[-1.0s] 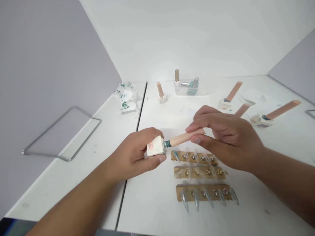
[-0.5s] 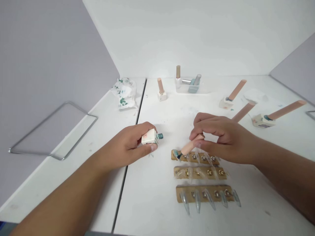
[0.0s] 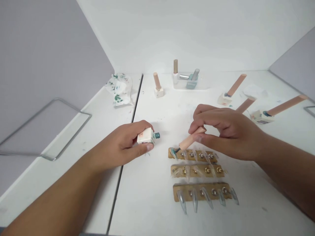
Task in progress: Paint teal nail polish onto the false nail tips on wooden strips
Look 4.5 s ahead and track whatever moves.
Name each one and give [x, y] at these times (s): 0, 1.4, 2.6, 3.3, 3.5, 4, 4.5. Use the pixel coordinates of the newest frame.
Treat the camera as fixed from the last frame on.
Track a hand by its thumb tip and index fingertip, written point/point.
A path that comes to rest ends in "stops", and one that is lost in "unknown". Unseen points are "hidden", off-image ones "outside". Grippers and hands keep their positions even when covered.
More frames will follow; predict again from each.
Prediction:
white square nail polish bottle: [146, 136] [145, 137] [142, 129] stops
peach polish cap with brush: [191, 139] [191, 146] [172, 141] [175, 148] [180, 156] [180, 155] [175, 149]
left hand: [153, 144]/[152, 140] [152, 146]/[153, 140] [148, 138]/[146, 133] [147, 135]/[144, 133] stops
right hand: [194, 135]/[193, 141] [194, 144]/[200, 151] [173, 143]/[177, 145] [178, 151]/[181, 155] [181, 155]/[180, 161] [181, 157]/[180, 160] [178, 152]/[178, 155]

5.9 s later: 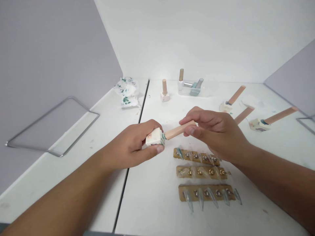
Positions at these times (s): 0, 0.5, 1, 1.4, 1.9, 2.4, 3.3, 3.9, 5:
white square nail polish bottle: [155, 138] [145, 127] [142, 123] [143, 123] [144, 125] stops
peach polish cap with brush: [180, 129] [187, 129] [176, 136] [180, 141] [181, 136] [184, 135] [180, 134] [184, 127] [184, 125]
wooden strip with false nail tips: [196, 157] [196, 157] [196, 157] [196, 157] [196, 154] [196, 154] [196, 153] [198, 152] [197, 150]
left hand: [160, 146]/[159, 140] [153, 135]/[151, 131] [149, 128]/[146, 127] [150, 129]/[148, 127] stops
right hand: [185, 128]/[180, 126] [184, 118]/[192, 129] [172, 133]/[184, 139] [172, 135]/[187, 140] [176, 134]/[189, 139] [180, 132]/[191, 137] [179, 128]/[188, 133] [181, 122]/[191, 128] [180, 122]/[190, 128]

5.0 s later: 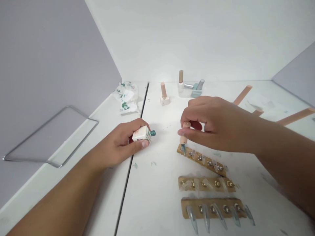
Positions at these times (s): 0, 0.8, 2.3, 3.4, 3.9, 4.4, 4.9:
white square nail polish bottle: [142, 135] [142, 135] [142, 136] [144, 132] [178, 146] [180, 148] [181, 149]
peach polish cap with brush: [185, 133] [184, 137] [190, 143] [249, 144] [238, 142] [231, 142] [230, 142]
left hand: [149, 140]/[147, 137] [148, 140]/[147, 138] [147, 140]/[147, 137] [151, 138]/[149, 136] [194, 161]/[184, 137] [189, 161]/[187, 149] [190, 162]/[189, 154]
right hand: [180, 131]/[191, 136] [178, 136]/[192, 140] [185, 141]/[202, 144] [267, 142]/[251, 135] [256, 141]/[236, 135] [243, 143]/[231, 136] [239, 144]/[231, 136]

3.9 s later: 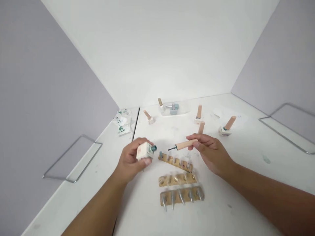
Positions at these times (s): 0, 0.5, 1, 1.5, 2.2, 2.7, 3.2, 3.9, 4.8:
white square nail polish bottle: [145, 151] [154, 153] [154, 154] [159, 156] [157, 157] [150, 150] [149, 150] [146, 150] [145, 150]
peach polish cap with brush: [186, 144] [183, 145] [183, 145] [179, 151] [176, 153] [178, 149] [183, 153] [194, 155] [202, 149]
left hand: [152, 158]/[152, 145] [159, 161]/[159, 154] [160, 161]/[159, 157] [166, 163]/[165, 155] [161, 164]/[161, 158] [154, 157]/[151, 155] [153, 156]/[151, 155] [150, 155]/[149, 151] [148, 156]/[151, 150]
right hand: [192, 143]/[187, 140] [189, 145]/[184, 141] [188, 145]/[183, 141] [184, 152]/[178, 146] [181, 151]/[177, 152] [183, 146]/[183, 151] [187, 149]/[191, 157] [195, 150]/[207, 160] [204, 143]/[219, 153]

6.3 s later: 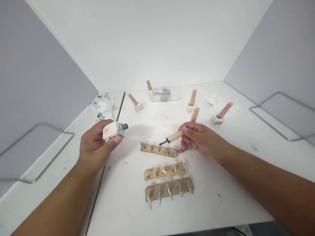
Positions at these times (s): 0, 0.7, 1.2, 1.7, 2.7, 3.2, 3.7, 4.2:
white square nail polish bottle: [113, 130] [120, 125] [124, 129] [126, 140] [118, 139] [122, 140] [128, 141] [120, 135]
peach polish cap with brush: [176, 136] [176, 137] [180, 128] [181, 136] [160, 129] [159, 130] [154, 130] [155, 132]
wooden strip with false nail tips: [159, 150] [157, 150] [157, 146] stops
left hand: [119, 136]/[118, 129] [121, 122]/[127, 127] [124, 127]/[126, 133] [130, 148]/[133, 140] [123, 146]/[128, 139] [129, 148]/[132, 140] [133, 147]/[132, 143] [126, 141]/[124, 140]
right hand: [181, 128]/[180, 136] [180, 129]/[178, 139] [185, 121]/[182, 128] [189, 130]/[182, 133] [167, 127]/[160, 122] [165, 130]/[159, 124] [159, 129]/[154, 129] [156, 129]/[162, 135]

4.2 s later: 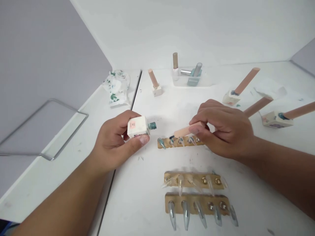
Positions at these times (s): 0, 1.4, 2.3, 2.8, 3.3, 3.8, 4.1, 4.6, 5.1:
white square nail polish bottle: [138, 127] [138, 127] [137, 126] [136, 126] [136, 126] [143, 131] [147, 133] [151, 133] [144, 129]
peach polish cap with brush: [188, 130] [186, 121] [186, 119] [187, 120] [190, 118] [195, 120] [191, 120] [179, 127] [188, 120]
left hand: [146, 136]/[143, 134] [146, 135]/[143, 134] [142, 132]/[143, 130] [142, 133]/[142, 131] [142, 132]/[141, 132] [149, 141]/[148, 137] [153, 144]/[151, 140] [156, 141]/[154, 138] [149, 137]/[147, 134]
right hand: [192, 126]/[198, 135] [189, 114]/[197, 123] [191, 111]/[195, 121] [191, 112]/[198, 122] [194, 110]/[200, 120] [205, 112]/[195, 116] [201, 115]/[190, 117] [187, 130]/[181, 126] [195, 120]/[190, 119]

